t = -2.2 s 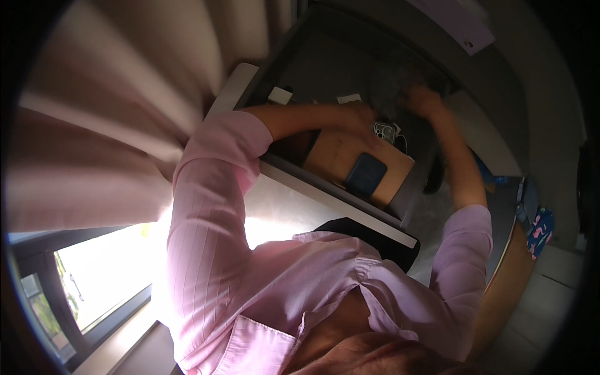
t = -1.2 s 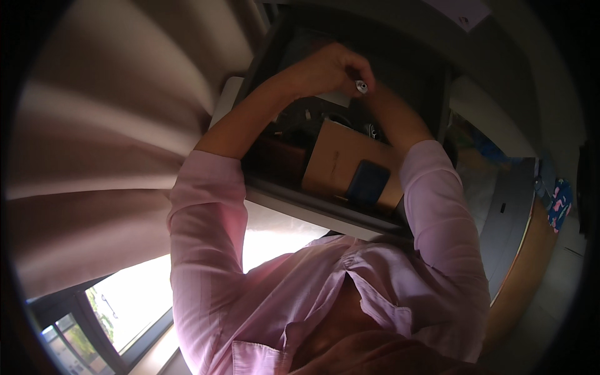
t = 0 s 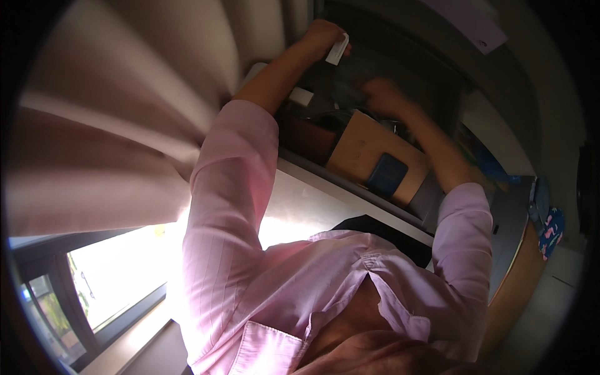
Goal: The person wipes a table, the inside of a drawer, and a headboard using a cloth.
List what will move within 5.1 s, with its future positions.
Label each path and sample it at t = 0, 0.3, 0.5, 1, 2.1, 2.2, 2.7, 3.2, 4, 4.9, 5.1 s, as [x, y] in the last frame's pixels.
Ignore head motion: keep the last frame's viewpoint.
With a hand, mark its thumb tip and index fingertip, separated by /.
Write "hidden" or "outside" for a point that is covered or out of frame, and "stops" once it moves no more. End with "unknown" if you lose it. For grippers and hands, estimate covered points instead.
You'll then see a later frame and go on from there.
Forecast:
grey-blue cloth: [349, 92] [357, 52] [330, 74] [406, 94] [459, 114] [456, 113] [448, 112] [451, 118] [446, 116] [453, 105] [453, 106]
tan notebook: [378, 157] [378, 157] [378, 157] [378, 157] [408, 99] [410, 79] [412, 98] stops
black pouch: hidden hidden hidden hidden [425, 160] [425, 160] [425, 160] [424, 163] [422, 108] [371, 82] [369, 83]
small white stick-shaped item: [337, 49] [332, 40] [339, 42] [357, 43] hidden hidden hidden hidden hidden hidden hidden
left hand: [349, 38]/[348, 36] [331, 26]/[333, 15] [342, 26]/[344, 16] [346, 54]/[347, 39] [383, 61]/[382, 49] [388, 49]/[386, 39] [396, 76]/[397, 52] [392, 170]/[396, 130] [390, 92]/[423, 81] [335, 78]/[340, 63] [345, 78]/[344, 63]
right hand: [369, 100]/[366, 93] [359, 58]/[362, 50] [332, 81]/[333, 63] [411, 100]/[404, 85] [458, 115]/[458, 106] stops

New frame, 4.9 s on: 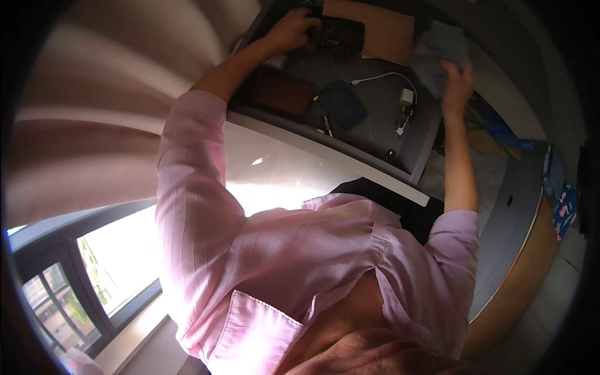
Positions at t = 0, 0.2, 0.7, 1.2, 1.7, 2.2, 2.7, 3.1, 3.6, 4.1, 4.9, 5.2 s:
grey-blue cloth: [439, 54] [439, 56] [438, 55] [442, 58] [441, 58] [442, 58] [442, 57] [444, 60] [446, 64] [444, 70] [439, 80] [436, 73]
dark blue wallet: [341, 105] [341, 105] [341, 105] [341, 105] [341, 105] [341, 105] [341, 105] [341, 105] [349, 121] hidden hidden hidden
brown leather wallet: [283, 92] [283, 92] [283, 92] [291, 103] [318, 48] [325, 37] [311, 40] stops
white charger with cable: [406, 97] [406, 97] [406, 97] [406, 97] [406, 97] [406, 97] [406, 97] [406, 97] [406, 97] [406, 97] [409, 81] [403, 77]
white cube adapter: [275, 58] [275, 58] [275, 58] [275, 58] [275, 58] [275, 58] [283, 53] [288, 49] [281, 51] stops
left hand: [314, 41]/[318, 26] [324, 40]/[322, 26] [331, 40]/[335, 31] [301, 111]/[302, 97] [315, 33]/[307, 14] [307, 44]/[322, 4] [278, 76]/[274, 65] [280, 71]/[278, 63] [333, 131]/[371, 116] [357, 126]/[387, 122] [365, 85]/[376, 80] [344, 84]/[357, 78]
right hand: [446, 60]/[448, 54] [448, 61]/[450, 54] [448, 60]/[449, 51] [453, 63]/[453, 54] [451, 59]/[453, 52] [454, 67]/[448, 56] [450, 65]/[453, 56] [448, 69]/[451, 61] [455, 70]/[453, 54] [451, 61]/[453, 44] [450, 56]/[451, 43] [449, 57]/[450, 41]

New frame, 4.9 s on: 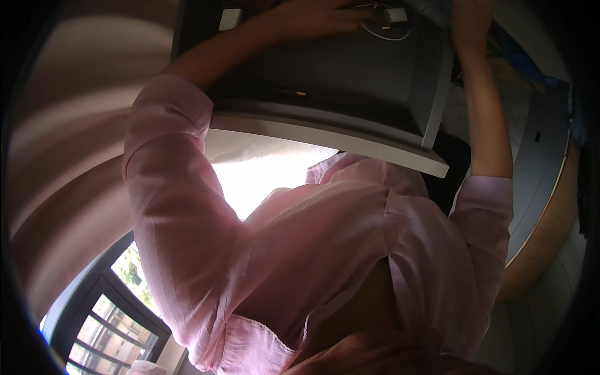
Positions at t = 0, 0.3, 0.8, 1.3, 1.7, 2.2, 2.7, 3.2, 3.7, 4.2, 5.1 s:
grey-blue cloth: [439, 9] [432, 0] [383, 83] [244, 68] [240, 64] [371, 82] [399, 45] [437, 117] [299, 93] [193, 19] outside
left hand: [343, 29]/[356, 20] [315, 35]/[330, 23] [290, 80]/[289, 72] [257, 28]/[258, 24] [258, 26]/[261, 23] [265, 37]/[263, 31] [265, 2]/outside outside [168, 59]/[180, 58] [190, 60]/[189, 60] [196, 51]/[200, 61]
right hand: outside outside [406, 105]/[394, 98] [267, 75]/[255, 71] [270, 73]/[259, 67] [388, 92]/[389, 92] [440, 44]/[429, 25] [445, 134]/[438, 113] [293, 99]/[291, 79] [205, 6]/outside outside

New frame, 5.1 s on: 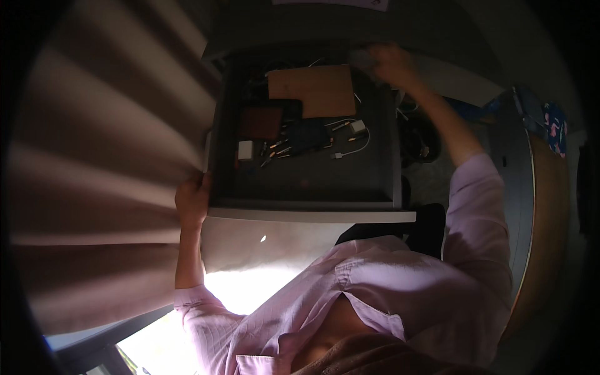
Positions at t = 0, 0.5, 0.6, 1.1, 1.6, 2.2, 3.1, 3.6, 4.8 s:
grey-blue cloth: [367, 62] [393, 186] [391, 185] [393, 183] [391, 219] [385, 244] [433, 109] [490, 80] [458, 30]
grey drawer with white front: [307, 145] [285, 132] [278, 132] [275, 139] [284, 132] [291, 129] [297, 111] [299, 126] hidden
left hand: [206, 173]/[208, 180] [200, 172]/[199, 181] [196, 175]/[196, 183] [198, 176]/[201, 181] [197, 177]/[202, 172] [262, 136]/[247, 122] [253, 102]/[245, 96] [241, 114]/[232, 104] [311, 41]/[289, 66]
right hand: [369, 69]/[363, 53] [409, 192]/[392, 174] [409, 198]/[394, 181] [417, 192]/[406, 170] [400, 219]/[393, 209] [393, 244]/[384, 234] [442, 114]/[444, 99] [491, 75]/[490, 66] [455, 27]/[460, 25]

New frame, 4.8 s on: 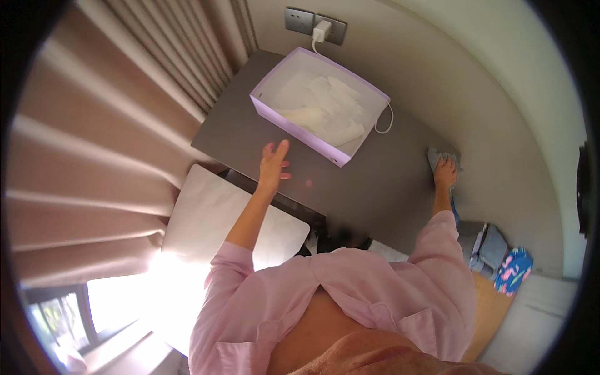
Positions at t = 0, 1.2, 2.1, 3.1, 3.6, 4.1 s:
grey-blue cloth: [442, 161] [340, 154] [217, 149] [308, 176] [427, 158] [349, 1]
purple box: [321, 105] [237, 195] [209, 250] [225, 159] [272, 128] [290, 118]
left hand: [287, 143]/[274, 144] [230, 248]/[233, 238] [228, 293]/[226, 281] [214, 203]/[219, 200] [262, 160]/[264, 162] [261, 171]/[273, 176]
right hand: [440, 159]/[449, 158] [334, 159]/[334, 141] [216, 161]/[208, 143] [308, 186]/[303, 163] [420, 162]/[423, 153] outside

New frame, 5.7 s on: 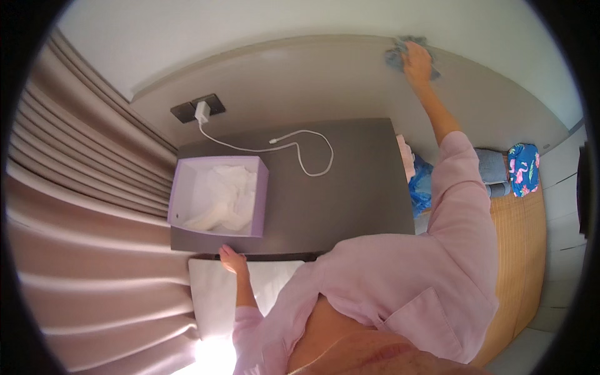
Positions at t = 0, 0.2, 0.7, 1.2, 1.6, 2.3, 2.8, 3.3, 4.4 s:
grey-blue cloth: [409, 56] [378, 52] [354, 85] [330, 108] [246, 59] [235, 108] [193, 128] [267, 104] [219, 65]
left hand: [225, 242]/[233, 247] [236, 237]/[224, 244] [245, 238]/[231, 248] [246, 235]/[231, 245] [246, 236]/[231, 247] [252, 234]/[234, 245] [262, 239]/[241, 249] [264, 234]/[241, 243] [261, 238]/[239, 244]
right hand: [405, 55]/[408, 44] [367, 60]/[365, 46] [349, 94]/[335, 91] [334, 116]/[322, 114] [246, 72]/[231, 69] [240, 118]/[231, 119] [197, 136]/[189, 136] [267, 118]/[262, 118] [219, 68]/[208, 64]

